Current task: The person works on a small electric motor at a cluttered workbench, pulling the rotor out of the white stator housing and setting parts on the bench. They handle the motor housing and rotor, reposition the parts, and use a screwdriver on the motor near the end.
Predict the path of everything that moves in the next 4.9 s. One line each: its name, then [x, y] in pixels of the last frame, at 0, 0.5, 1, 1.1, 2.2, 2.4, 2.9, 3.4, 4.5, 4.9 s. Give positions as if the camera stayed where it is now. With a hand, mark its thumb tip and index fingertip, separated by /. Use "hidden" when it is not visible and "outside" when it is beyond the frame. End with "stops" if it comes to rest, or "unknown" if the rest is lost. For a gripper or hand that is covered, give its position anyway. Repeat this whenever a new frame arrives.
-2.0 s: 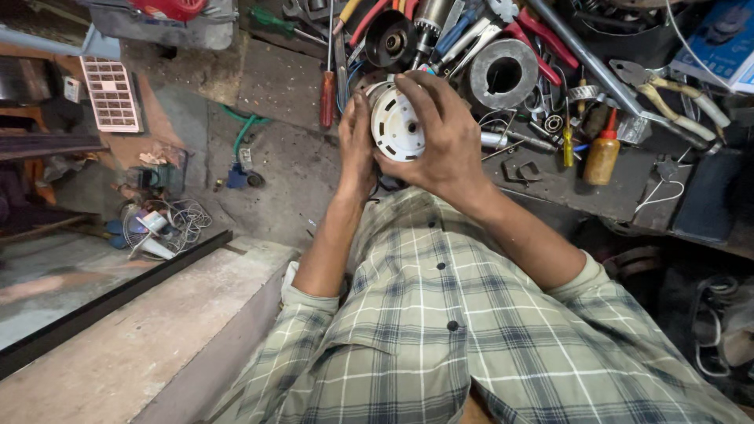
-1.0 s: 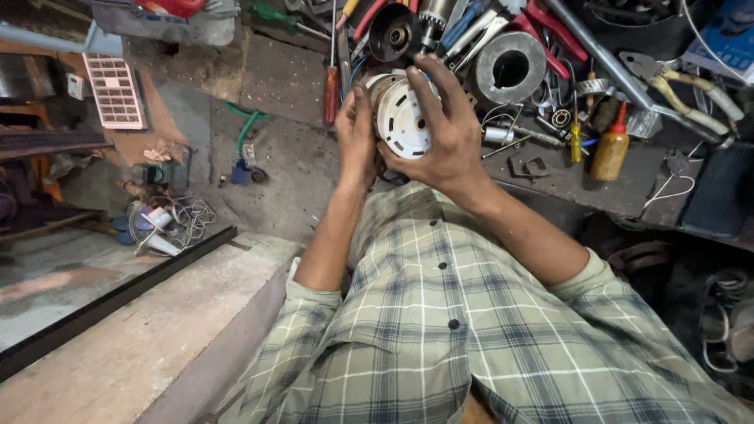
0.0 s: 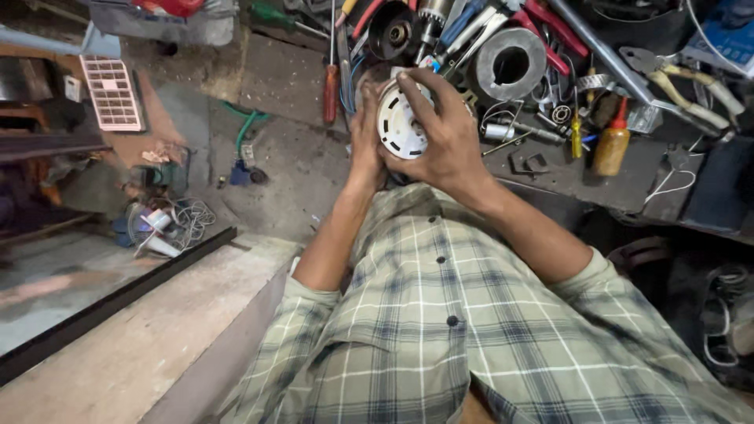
white electric motor with dark band: [403, 115] [406, 113] [404, 111] [406, 105] [421, 66] [425, 59] [431, 56] [433, 58] [384, 119] [381, 100]
steel claw hammer: [600, 51] [600, 51] [600, 51] [600, 51] [600, 51] [600, 51] [600, 51] [600, 51] [615, 34] [598, 13]
left hand: [363, 91]/[393, 82] [396, 157]/[367, 61] [385, 146]/[371, 53] [380, 133]/[370, 49] [406, 108]/[383, 9] [415, 96]/outside [416, 89]/outside [416, 91]/[401, 2] [358, 112]/[374, 96] [349, 101]/[367, 85]
right hand: [390, 149]/[402, 74] [389, 153]/[429, 77] [379, 140]/[441, 71] [379, 144]/[442, 57] [388, 126]/[448, 32] [395, 124]/[455, 23] [405, 116]/[468, 18] [459, 61]/outside [571, 10]/outside [595, 24]/[597, 9]

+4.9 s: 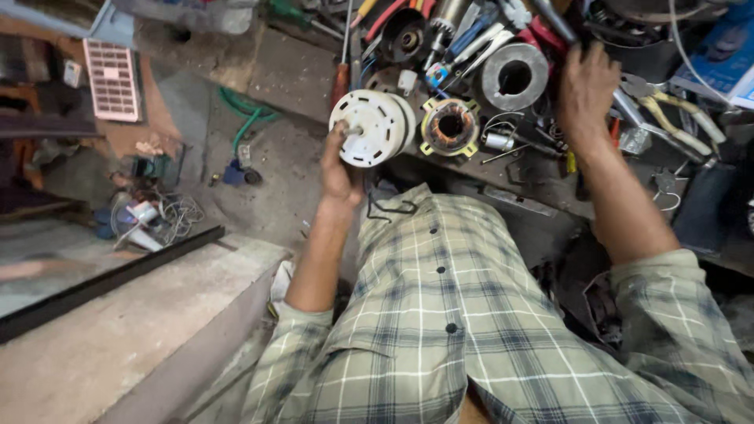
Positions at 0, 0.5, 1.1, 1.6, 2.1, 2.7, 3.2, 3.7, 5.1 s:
white electric motor with dark band: [370, 127] [379, 105] [395, 90] [397, 81] [391, 85] [397, 106] [421, 98] [416, 116] [387, 131]
steel claw hammer: [583, 57] [621, 37] [595, 93] [482, 156] [525, 176] [530, 99] [613, 55] stops
left hand: [337, 128]/[357, 111] [335, 99]/[360, 82] [361, 84]/[382, 72] [372, 74]/[387, 64] [360, 74]/[386, 52] [371, 94]/[393, 57] [427, 91]/[402, 54] [441, 122]/[410, 78] [418, 144]/[373, 108]
right hand: [581, 66]/[583, 52] [595, 42]/[617, 43] [577, 140]/[563, 122] [496, 177]/[508, 169] [515, 175]/[519, 162] [526, 108]/[526, 118] [449, 124]/[459, 105] [454, 126]/[462, 146] [434, 160]/[434, 145]

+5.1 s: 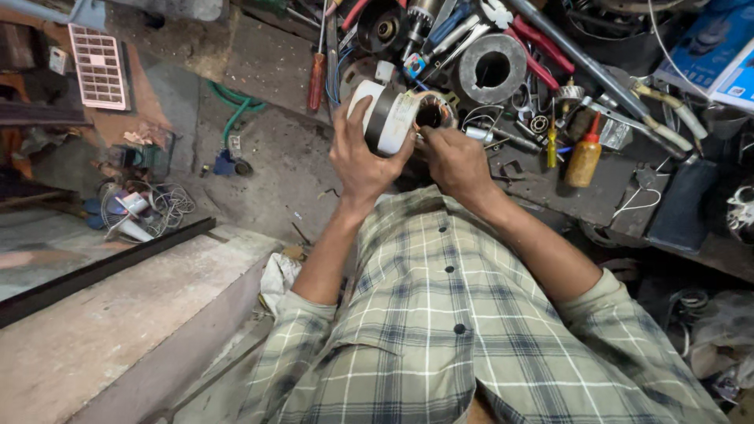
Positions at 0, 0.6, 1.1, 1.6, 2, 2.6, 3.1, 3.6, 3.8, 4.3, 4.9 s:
white electric motor with dark band: [383, 118] [379, 128] [380, 125] [395, 130] [410, 148] [400, 166] [409, 125] [416, 102] [439, 95] [436, 103] [434, 122]
steel claw hammer: [580, 57] [580, 57] [580, 57] [580, 57] [580, 57] [672, 70] [627, 70] [584, 154] [528, 195] [511, 181] [513, 174]
left hand: [411, 130]/[369, 96] [406, 143]/[362, 111] [403, 140]/[351, 108] [367, 141]/[364, 88] [396, 202]/[387, 106] [377, 143]/[398, 132] [370, 107]/[401, 96] [380, 86]/[402, 76] [404, 80]/[426, 75] [400, 81]/[420, 72] [406, 98]/[435, 83]
right hand: [427, 146]/[427, 132] [420, 148]/[424, 164] [420, 139]/[424, 168] [412, 177]/[422, 91] [427, 193]/[426, 85] [617, 43]/[628, 22] [596, 37]/[617, 31] [555, 160]/[551, 150] [505, 194]/[516, 184] [502, 194]/[502, 179] [516, 189]/[517, 189]

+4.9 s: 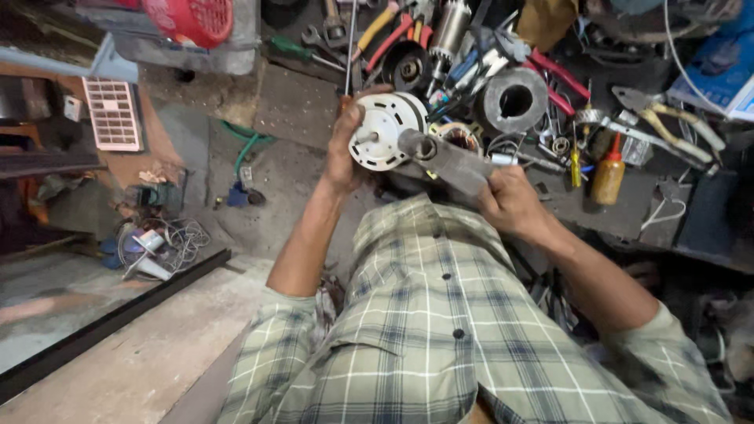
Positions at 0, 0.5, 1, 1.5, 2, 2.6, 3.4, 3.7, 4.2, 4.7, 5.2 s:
white electric motor with dark band: [388, 130] [391, 124] [387, 114] [386, 120] [385, 118] [386, 118] [391, 136] [386, 121] [389, 123] [404, 130] [366, 173]
steel claw hammer: [469, 174] [501, 196] [465, 211] [587, 65] [572, 39] stops
left hand: [354, 108]/[385, 91] [354, 102]/[365, 90] [355, 98]/[364, 91] [365, 103]/[364, 85] [402, 110]/[371, 87] [409, 120]/[370, 93] [413, 169]/[406, 135] [412, 151]/[401, 119] [413, 157]/[406, 134] [424, 225]/[419, 169] [341, 156]/[366, 145]
right hand: [484, 189]/[486, 189] [489, 199]/[491, 194] [456, 207]/[461, 192] [524, 46]/[552, 48] [422, 140]/[429, 134] [421, 149]/[427, 133] [406, 176]/[403, 184] [406, 166]/[407, 156] [414, 163]/[409, 156] [424, 181]/[410, 114] [411, 164]/[397, 119]

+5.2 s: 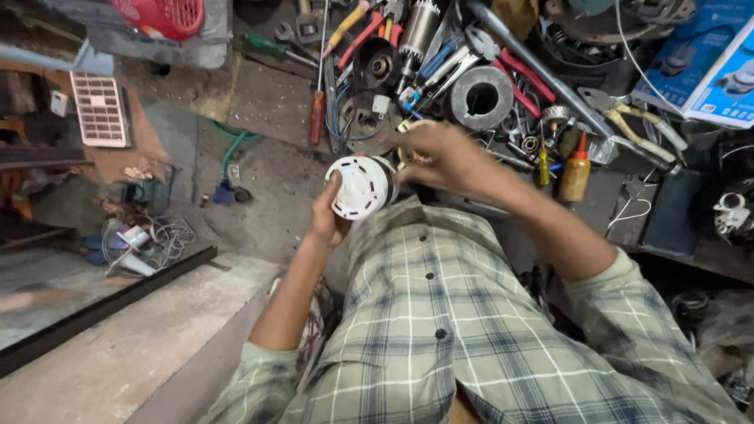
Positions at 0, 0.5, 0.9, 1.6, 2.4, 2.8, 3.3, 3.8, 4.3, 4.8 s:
white electric motor with dark band: [360, 187] [341, 183] [338, 168] [333, 165] [331, 138] [328, 145] [318, 171] [366, 189] [364, 189] [369, 219]
steel claw hammer: [545, 74] [551, 76] [547, 94] [438, 190] [416, 223] [406, 211] [486, 121] [513, 120] stops
left hand: [335, 171]/[361, 159] [308, 174]/[331, 152] [302, 157]/[326, 138] [303, 154]/[314, 118] [298, 131]/[319, 117] [299, 135]/[318, 122] [283, 162]/[308, 139] [327, 166]/[363, 151] [325, 163]/[368, 153] [338, 187]/[385, 187]
right hand: [404, 179]/[390, 136] [545, 85]/[565, 82] [548, 120]/[548, 136] [460, 203]/[471, 197] [432, 231]/[442, 213] [426, 225]/[449, 219] [479, 120]/[501, 125] [412, 191]/[390, 179] [411, 204]/[402, 194] [407, 227]/[403, 229]

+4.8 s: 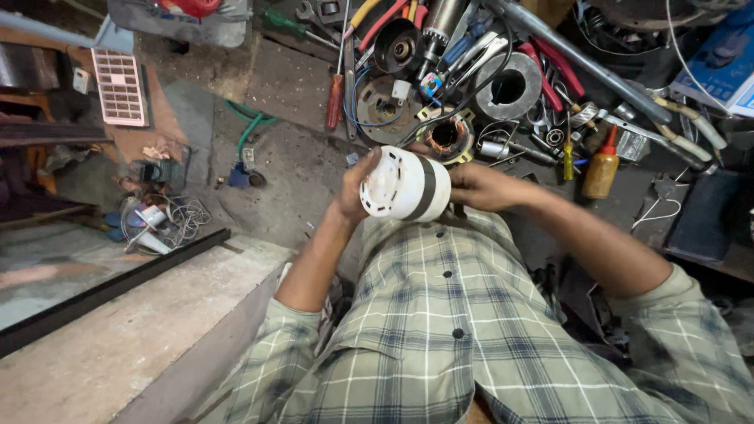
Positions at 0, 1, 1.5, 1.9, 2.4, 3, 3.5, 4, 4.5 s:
white electric motor with dark band: [404, 185] [403, 196] [381, 195] [383, 204] [374, 194] [390, 185] [392, 207] [384, 162] [367, 162]
left hand: [377, 146]/[424, 150] [375, 180]/[411, 164] [338, 176]/[386, 156] [358, 185]/[393, 171] [403, 185]/[409, 155] [330, 192]/[380, 145] [385, 192]/[415, 156] [358, 180]/[344, 131] [378, 195]/[346, 137]
right hand: [441, 197]/[436, 199] [439, 206]/[444, 215] [427, 195]/[427, 185] [428, 168]/[437, 194] [424, 182]/[412, 171] [477, 125]/[445, 132] [456, 189]/[466, 204] [381, 203]/[399, 128] [386, 192]/[380, 138]

